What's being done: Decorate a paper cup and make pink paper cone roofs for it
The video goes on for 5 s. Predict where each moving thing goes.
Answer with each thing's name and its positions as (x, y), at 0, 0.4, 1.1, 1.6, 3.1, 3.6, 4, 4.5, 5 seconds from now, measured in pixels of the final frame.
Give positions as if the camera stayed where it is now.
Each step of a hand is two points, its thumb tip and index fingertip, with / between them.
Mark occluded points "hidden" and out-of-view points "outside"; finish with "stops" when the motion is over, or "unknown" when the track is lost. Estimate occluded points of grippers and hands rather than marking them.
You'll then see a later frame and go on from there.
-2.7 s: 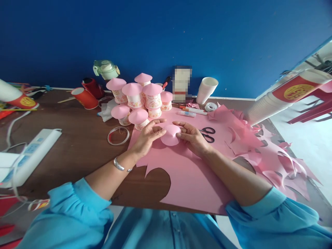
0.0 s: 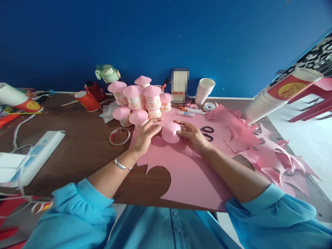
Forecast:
pink paper cone: (171, 132) (171, 133) (172, 131) (172, 135) (169, 144) (165, 154) (148, 148) (140, 140) hidden
left hand: (162, 127)/(163, 121) (162, 126)/(162, 120) (162, 125)/(161, 121) (167, 133)/(162, 134) (167, 137)/(159, 143) (167, 153)/(160, 152) (147, 147)/(144, 139) (136, 139)/(135, 134) (143, 137)/(165, 138)
right hand: (177, 132)/(175, 123) (177, 132)/(175, 123) (179, 130)/(176, 121) (178, 132)/(173, 122) (169, 145)/(165, 126) (169, 143)/(164, 128) (168, 137)/(169, 130) (169, 141)/(167, 137) (157, 171)/(149, 148)

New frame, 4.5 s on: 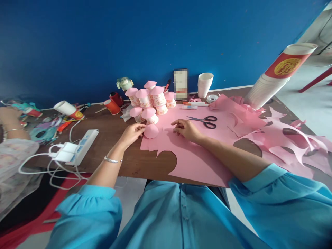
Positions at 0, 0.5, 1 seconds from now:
left hand: (148, 130)/(147, 127) (149, 120)/(168, 123) (154, 133)/(168, 130)
right hand: (174, 130)/(172, 126) (163, 150)/(156, 133) (177, 123)/(174, 117)

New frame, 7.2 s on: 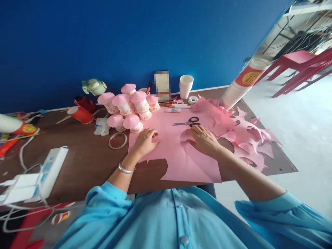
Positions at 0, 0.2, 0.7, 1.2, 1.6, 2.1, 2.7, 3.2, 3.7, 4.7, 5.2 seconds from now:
pink paper sheet with curved cutout: (185, 156) (185, 156) (185, 156) (185, 156) (185, 156) (185, 156) (182, 155) (182, 155) (182, 155) (180, 151) (179, 149)
left hand: (158, 140)/(157, 136) (156, 138)/(157, 134) (151, 135)/(156, 132) (152, 136)/(156, 131) (156, 139)/(155, 132) (155, 138)/(154, 135) (155, 137)/(155, 131) (151, 138)/(151, 129) (151, 137)/(153, 131) (149, 135)/(150, 128) (149, 135)/(151, 129)
right hand: (190, 139)/(187, 133) (183, 141)/(179, 133) (160, 175)/(154, 163) (163, 156)/(159, 150) (190, 144)/(187, 134) (191, 142)/(187, 136) (189, 140)/(185, 135) (187, 136)/(184, 132) (190, 135)/(186, 135) (186, 127)/(184, 127) (191, 124)/(187, 126)

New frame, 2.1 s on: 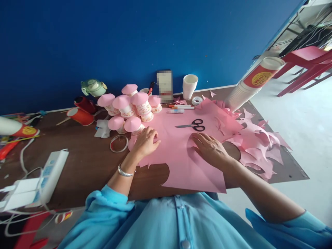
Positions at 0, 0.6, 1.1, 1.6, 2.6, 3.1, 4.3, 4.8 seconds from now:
black-handled scissors: (192, 126) (192, 126) (192, 126) (192, 126) (191, 126) (192, 124) (197, 119) (200, 119)
pink paper sheet with curved cutout: (187, 161) (186, 159) (186, 159) (185, 159) (184, 154) stops
left hand: (158, 141)/(157, 138) (158, 140)/(157, 134) (153, 140)/(153, 131) (153, 140)/(155, 133) (151, 137)/(153, 130) stops
right hand: (195, 146)/(191, 139) (193, 143)/(189, 138) (191, 139)/(187, 134) (193, 138)/(190, 137) (190, 130)/(188, 129) (195, 127)/(191, 128) (202, 120)/(198, 118) (203, 120)/(202, 122)

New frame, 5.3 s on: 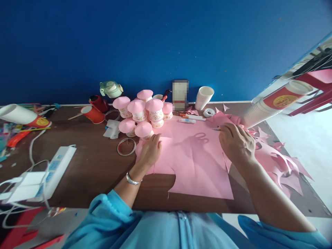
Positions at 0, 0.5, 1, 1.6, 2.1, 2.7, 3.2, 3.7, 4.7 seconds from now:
black-handled scissors: (224, 129) (203, 158) (203, 159) (200, 167) (209, 157) (212, 154) (212, 149) stops
pink paper sheet with curved cutout: (192, 166) (191, 164) (190, 156) (190, 159) (191, 162) stops
left hand: (158, 141)/(162, 136) (158, 141)/(161, 135) (158, 140)/(160, 134) (163, 143)/(165, 135) (169, 152)/(173, 149) (137, 156)/(136, 144) (132, 156)/(133, 151) (140, 162)/(138, 166) (136, 156)/(139, 159)
right hand: (223, 132)/(218, 130) (200, 155)/(199, 158) (199, 154)/(197, 158) (195, 162)/(194, 167) (204, 155)/(202, 151) (211, 150)/(210, 143) (211, 151)/(210, 144) (212, 152)/(211, 147) (211, 152)/(209, 147)

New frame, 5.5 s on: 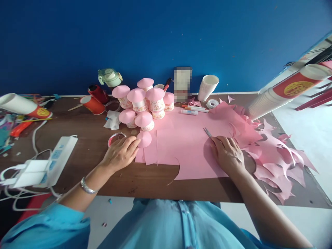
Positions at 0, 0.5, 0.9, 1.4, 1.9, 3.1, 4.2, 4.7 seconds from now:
left hand: (135, 147)/(141, 141) (134, 144)/(142, 137) (134, 144)/(141, 137) (134, 143)/(139, 138) (140, 144)/(137, 131) (146, 148)/(145, 135) (180, 149)/(186, 140) (171, 140)/(176, 137)
right hand: (213, 144)/(211, 139) (213, 143)/(212, 138) (213, 142)/(211, 137) (213, 142)/(211, 137) (213, 141)/(212, 137) (213, 141)/(211, 137) (195, 91)/(192, 93) (187, 83)/(183, 86)

